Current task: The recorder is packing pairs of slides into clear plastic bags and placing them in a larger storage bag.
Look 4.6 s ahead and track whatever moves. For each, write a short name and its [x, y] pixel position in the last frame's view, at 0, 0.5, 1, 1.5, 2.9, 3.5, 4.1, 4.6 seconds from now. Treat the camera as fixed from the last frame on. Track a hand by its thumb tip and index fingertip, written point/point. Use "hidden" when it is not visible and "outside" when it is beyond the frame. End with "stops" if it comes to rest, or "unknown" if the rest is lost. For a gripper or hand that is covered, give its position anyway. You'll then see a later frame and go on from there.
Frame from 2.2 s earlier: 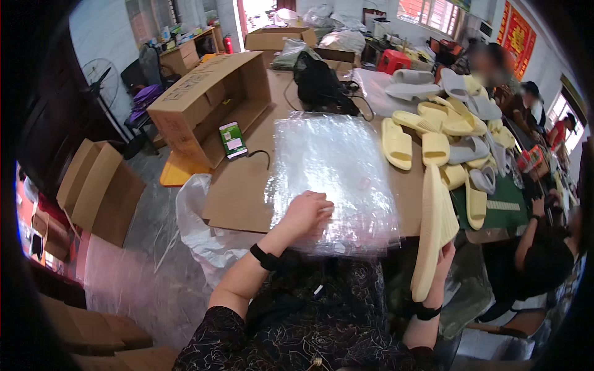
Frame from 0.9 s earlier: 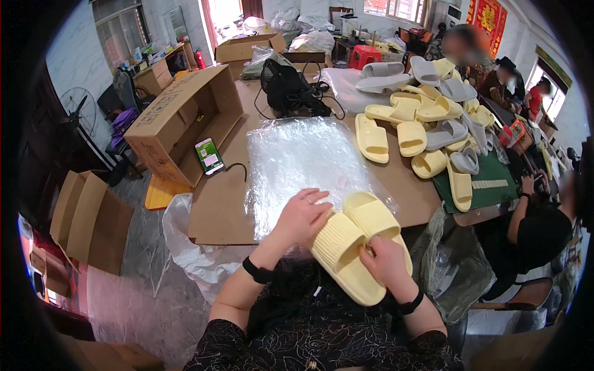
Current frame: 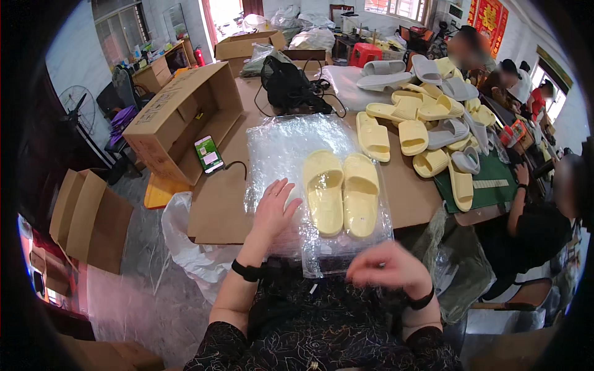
pair of yellow slides: [342, 193] [342, 187] [469, 242] hidden hidden hidden hidden hidden
pair of yellow slides: [392, 137] [392, 137] [392, 137] [392, 137] [379, 138] [350, 210] [357, 215] [359, 197]
clear plastic bag: [342, 202] [343, 194] [458, 245] hidden hidden hidden hidden hidden
right hand: [354, 270]/[352, 266] [338, 180]/[347, 185] [449, 255]/[453, 245] [441, 232]/[440, 232] [443, 115]/[426, 103] [366, 164]/[363, 165] [383, 170]/[379, 171] [386, 138]/[379, 140]

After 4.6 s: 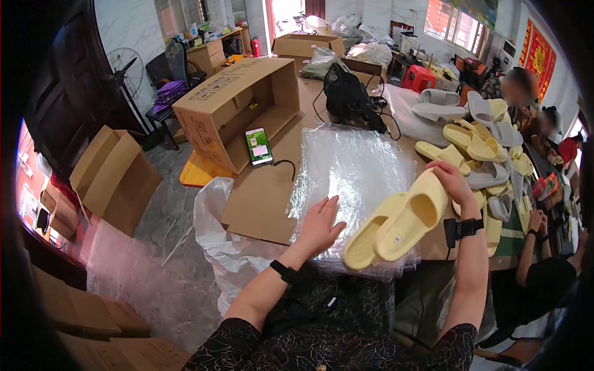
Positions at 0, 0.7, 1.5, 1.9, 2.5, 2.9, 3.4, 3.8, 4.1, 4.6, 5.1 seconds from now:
pair of yellow slides: [397, 221] [380, 213] [398, 216] [398, 216] [398, 216] [373, 210] [411, 224] [427, 225] [448, 247] [444, 259] [379, 268]
clear plastic bag: [353, 193] [353, 193] [353, 193] [353, 193] [353, 193] [353, 193] [353, 193] [353, 193] [360, 203] [363, 204] [362, 211]
left hand: [344, 224]/[336, 197] [341, 219]/[337, 196] [345, 222]/[345, 195] [335, 226]/[332, 197] [324, 221]/[322, 194] [341, 224]/[340, 197] [337, 244]/[341, 208] [340, 250]/[344, 221] [347, 244]/[350, 217] [354, 237]/[359, 225] [358, 209]/[364, 208]
right hand: [434, 169]/[427, 169] [403, 168]/[399, 168] [511, 169]/[503, 163] [511, 187]/[504, 181] [465, 218]/[448, 205] [367, 210]/[387, 207] [411, 217]/[418, 225] [429, 227]/[432, 233] [453, 249]/[453, 242] [451, 262]/[451, 253] [387, 282]/[394, 273]

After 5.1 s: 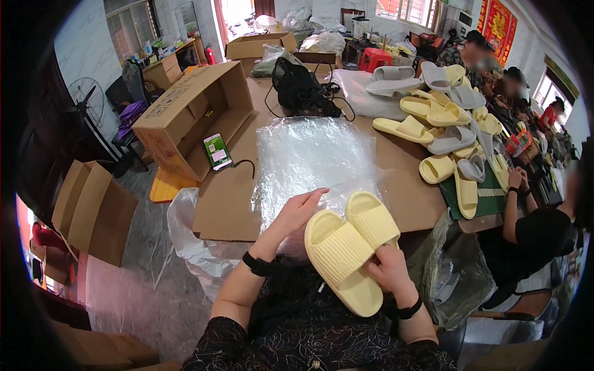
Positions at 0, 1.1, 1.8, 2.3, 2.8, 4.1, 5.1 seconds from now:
pair of yellow slides: [353, 249] [345, 191] [343, 193] [357, 199] [449, 275] hidden hidden
pair of yellow slides: hidden hidden hidden [453, 126] [453, 126] [385, 147] [349, 186]
clear plastic bag: [323, 195] [348, 200] [344, 201] [357, 204] [450, 279] hidden hidden
left hand: [319, 194]/[326, 192] [356, 248]/[371, 234] [304, 203]/[299, 183] [307, 209]/[296, 186] [308, 209]/[300, 185] [310, 209]/[296, 186] [310, 211]/[300, 182]
right hand: [364, 261]/[370, 250] [346, 203]/[351, 200] [357, 200]/[364, 203] [364, 195]/[370, 198] [458, 270]/[459, 264] [406, 133]/[402, 126] [372, 159]/[371, 152]

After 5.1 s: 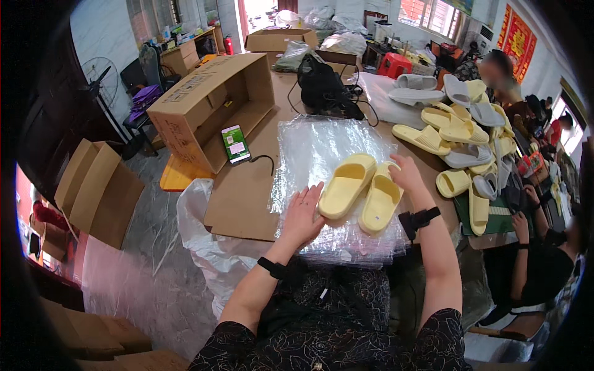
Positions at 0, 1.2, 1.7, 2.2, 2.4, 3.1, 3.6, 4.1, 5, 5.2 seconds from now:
pair of yellow slides: [364, 192] [428, 221] [419, 241] [380, 253] [382, 253] [393, 251] [378, 249] [364, 183] [357, 200] [356, 200]
clear plastic bag: [339, 190] [339, 190] [338, 194] [339, 199] [339, 198] [336, 198] [345, 200] [362, 198] [355, 202] [354, 202]
left hand: [325, 215]/[317, 185] [343, 226]/[336, 198] [342, 222]/[343, 217] [339, 201]/[338, 201] [343, 200]/[342, 199] [342, 212]/[344, 209] [351, 221]/[360, 213] [358, 241]/[371, 236] [303, 210]/[297, 192] [302, 210]/[296, 192]
right hand: [389, 167]/[388, 159] [433, 225]/[433, 217] [426, 243]/[425, 236] [389, 268]/[393, 255] [384, 263]/[390, 254] [403, 266]/[406, 251] [379, 254]/[387, 250] [361, 194]/[371, 194] [348, 194]/[368, 194] [347, 198]/[366, 196]

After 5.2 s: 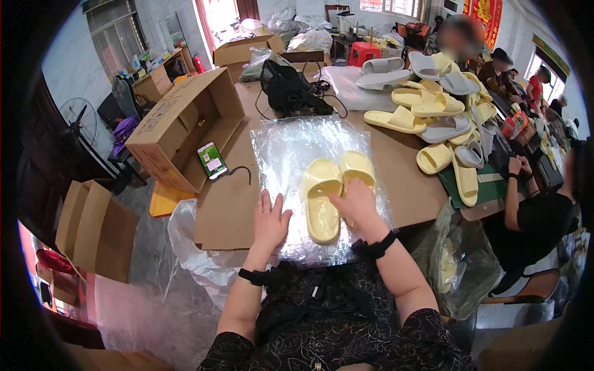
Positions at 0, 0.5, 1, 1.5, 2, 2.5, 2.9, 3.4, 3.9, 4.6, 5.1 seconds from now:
pair of yellow slides: [339, 194] [361, 191] [475, 266] [465, 274] [465, 274] hidden hidden hidden hidden hidden hidden
pair of yellow slides: [451, 170] [451, 170] [451, 170] [451, 170] [451, 170] [451, 170] [442, 168] [416, 170] [389, 175] [388, 203] [422, 225]
clear plastic bag: [338, 196] [360, 195] [476, 270] [467, 275] [467, 275] hidden hidden hidden hidden hidden hidden
left hand: [288, 212]/[280, 195] [290, 215]/[282, 198] [298, 217]/[295, 198] [290, 220]/[284, 201] [289, 222]/[284, 201] [288, 223]/[280, 202] [292, 223]/[284, 203] [295, 223]/[287, 202] [298, 223]/[289, 202] [328, 249]/[328, 218] [337, 239]/[335, 212]
right hand: [330, 193]/[349, 188] [369, 187]/[373, 186] [479, 270]/[477, 260] [459, 226]/[465, 227] [430, 271]/[431, 270] [473, 203]/[477, 199] [449, 168]/[452, 159] [426, 159]/[425, 162] [391, 173]/[397, 171] [396, 202]/[396, 195] [433, 226]/[433, 219]

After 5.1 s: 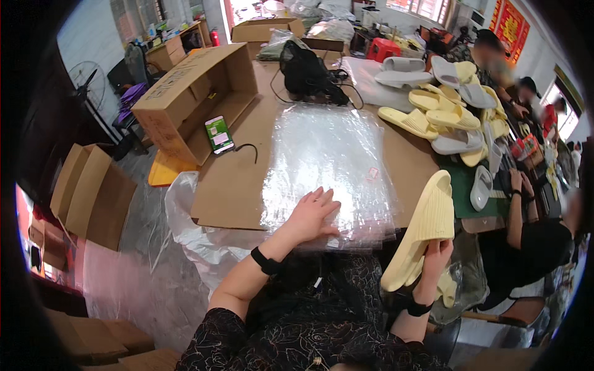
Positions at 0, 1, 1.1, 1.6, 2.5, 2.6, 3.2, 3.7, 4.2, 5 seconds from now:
pair of yellow slides: [424, 229] [423, 231] [419, 230] [374, 239] [352, 181] [350, 182] [348, 184] [354, 192] [459, 281] [456, 287]
clear plastic bag: [329, 178] [331, 185] [332, 185] [332, 184] [354, 198] [352, 199] [345, 192] [355, 197] [459, 283] [458, 286]
left hand: [336, 230]/[339, 204] [327, 193]/[334, 192] [328, 192]/[334, 192] [333, 204]/[342, 194] [332, 237]/[351, 221] [321, 214]/[333, 196] [307, 199]/[301, 176] [303, 198]/[291, 174] [298, 198]/[290, 175] [303, 202]/[293, 179]
right hand: [433, 232]/[435, 225] [431, 238]/[434, 226] [421, 239]/[427, 225] [372, 249]/[378, 245] [340, 210]/[355, 188] [337, 236]/[351, 206] [344, 186]/[360, 188] [360, 189]/[365, 191] [440, 276]/[446, 277] [460, 171]/[454, 174]

